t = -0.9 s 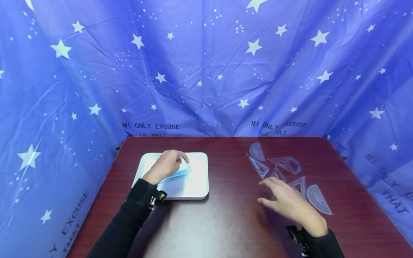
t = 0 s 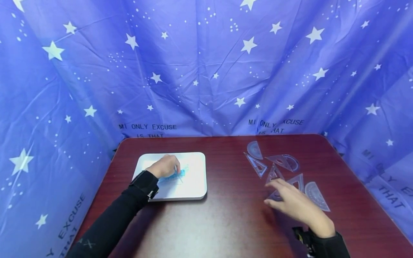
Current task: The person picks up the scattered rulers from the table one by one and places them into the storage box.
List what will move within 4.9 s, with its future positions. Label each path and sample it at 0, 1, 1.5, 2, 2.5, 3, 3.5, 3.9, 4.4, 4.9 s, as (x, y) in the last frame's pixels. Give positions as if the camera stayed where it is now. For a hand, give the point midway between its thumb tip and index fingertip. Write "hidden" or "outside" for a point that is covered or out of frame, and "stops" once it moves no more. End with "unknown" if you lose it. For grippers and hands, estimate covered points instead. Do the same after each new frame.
clear solid protractor: (316, 195) (316, 195) (316, 195) (312, 192) (310, 191) (306, 184) (271, 170) (245, 175) (230, 181) (218, 179)
left hand: (176, 173) (190, 164) (198, 173) (202, 178) (202, 179) (203, 178) (215, 178) (229, 177) (229, 178) (216, 171)
right hand: (268, 195) (281, 187) (312, 187) (321, 195) (319, 196) (314, 187) (276, 172) (250, 177) (233, 181) (233, 177)

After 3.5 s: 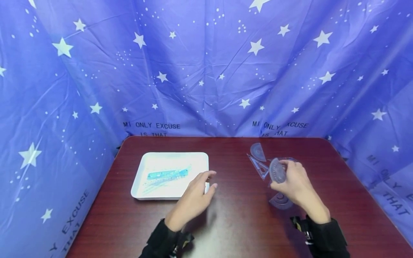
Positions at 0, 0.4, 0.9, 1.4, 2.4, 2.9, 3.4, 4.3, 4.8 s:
clear solid protractor: (277, 172) (252, 176) (236, 182) (224, 179) (172, 171) (169, 174) stops
left hand: (219, 179) (233, 178) (233, 179) (220, 172) (177, 167) (177, 169) (176, 169) (192, 165) (205, 177)
right hand: (280, 174) (255, 178) (237, 182) (237, 178) (267, 190) (278, 193) (283, 194) (269, 157) (259, 149)

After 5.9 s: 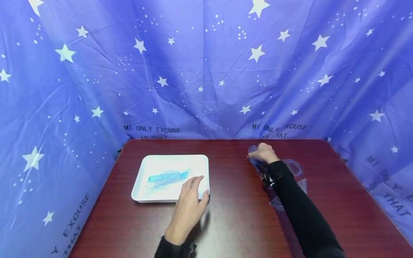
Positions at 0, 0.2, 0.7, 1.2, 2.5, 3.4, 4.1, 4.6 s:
clear solid protractor: (253, 151) (249, 149) (240, 158) (235, 180) (193, 172) (172, 176) stops
left hand: (207, 184) (208, 184) (213, 180) (228, 184) (195, 170) (177, 170) (177, 168) (190, 153)
right hand: (256, 157) (251, 152) (244, 160) (238, 181) (254, 191) (269, 203) (271, 203) (270, 197)

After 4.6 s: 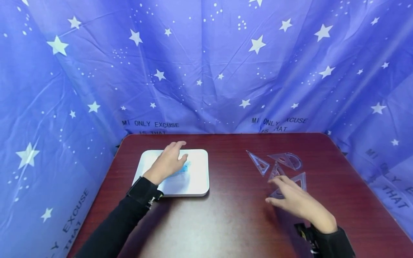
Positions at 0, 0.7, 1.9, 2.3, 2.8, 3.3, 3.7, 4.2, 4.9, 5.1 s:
clear bluish triangle ruler: (261, 164) (261, 164) (254, 164) (250, 165) (232, 171) (223, 176) (222, 176) (198, 158) (170, 172) (170, 172)
left hand: (189, 149) (201, 166) (210, 178) (214, 179) (224, 179) (225, 176) (219, 171) (200, 151) (173, 166) (172, 166)
right hand: (270, 192) (260, 161) (259, 168) (254, 168) (239, 175) (229, 179) (227, 179) (240, 181) (259, 185) (262, 187)

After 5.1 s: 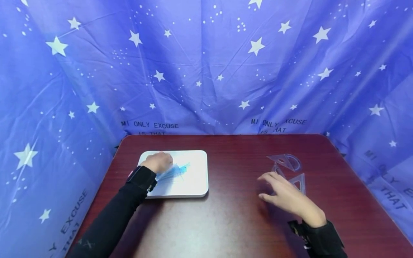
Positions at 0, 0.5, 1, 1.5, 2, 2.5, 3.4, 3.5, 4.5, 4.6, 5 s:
clear narrow triangle ruler: (281, 160) (281, 160) (281, 160) (281, 160) (281, 160) (281, 160) (272, 156) (271, 156) (229, 166) (222, 171) (213, 181)
left hand: (171, 167) (169, 165) (173, 163) (192, 161) (204, 174) (205, 176) (202, 179) (203, 178) (215, 172) (217, 173) (222, 176)
right hand: (261, 188) (266, 191) (270, 190) (274, 169) (281, 158) (282, 160) (279, 157) (280, 155) (246, 157) (242, 161) (230, 175)

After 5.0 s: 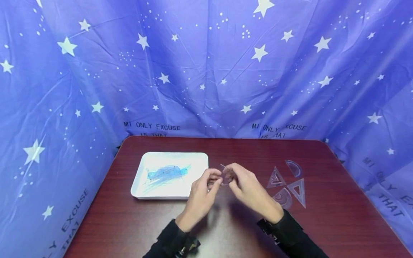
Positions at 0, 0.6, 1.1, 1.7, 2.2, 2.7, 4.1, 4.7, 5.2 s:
clear narrow triangle ruler: (226, 174) (224, 177) (207, 168) (173, 171) (170, 172) (170, 173) hidden hidden hidden
clear hollow protractor: (294, 168) (294, 168) (294, 168) (294, 168) (294, 168) (294, 168) (292, 163) (287, 159) (264, 155)
left hand: (224, 178) (223, 178) (203, 162) (173, 163) (174, 166) (173, 166) (192, 170) (199, 174) (205, 176)
right hand: (231, 176) (228, 178) (241, 177) (265, 186) (279, 186) (288, 174) (298, 168) (290, 161) (265, 158)

